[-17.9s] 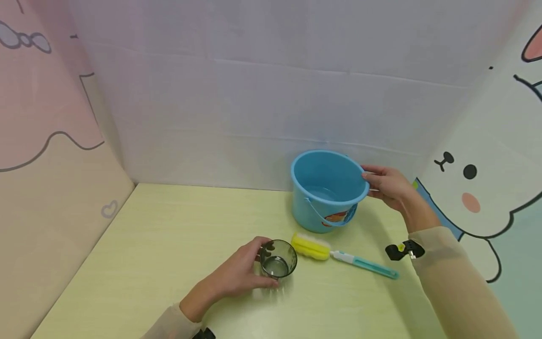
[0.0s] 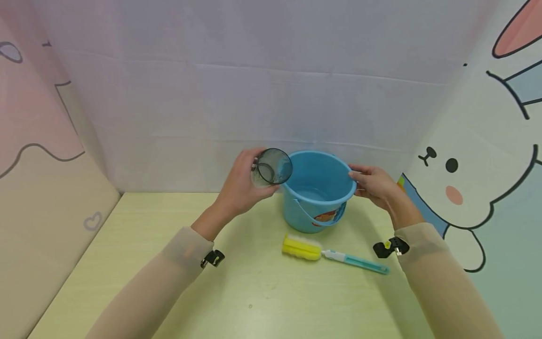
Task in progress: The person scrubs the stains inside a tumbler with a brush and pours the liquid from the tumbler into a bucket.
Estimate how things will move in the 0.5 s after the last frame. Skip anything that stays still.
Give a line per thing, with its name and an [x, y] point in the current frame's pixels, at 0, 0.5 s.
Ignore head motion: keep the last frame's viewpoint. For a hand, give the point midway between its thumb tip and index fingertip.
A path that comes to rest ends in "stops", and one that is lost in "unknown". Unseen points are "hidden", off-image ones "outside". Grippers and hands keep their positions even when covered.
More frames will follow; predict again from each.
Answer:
smoky gray glass tumbler: [272, 168] [266, 181]
left hand: [271, 169] [263, 182]

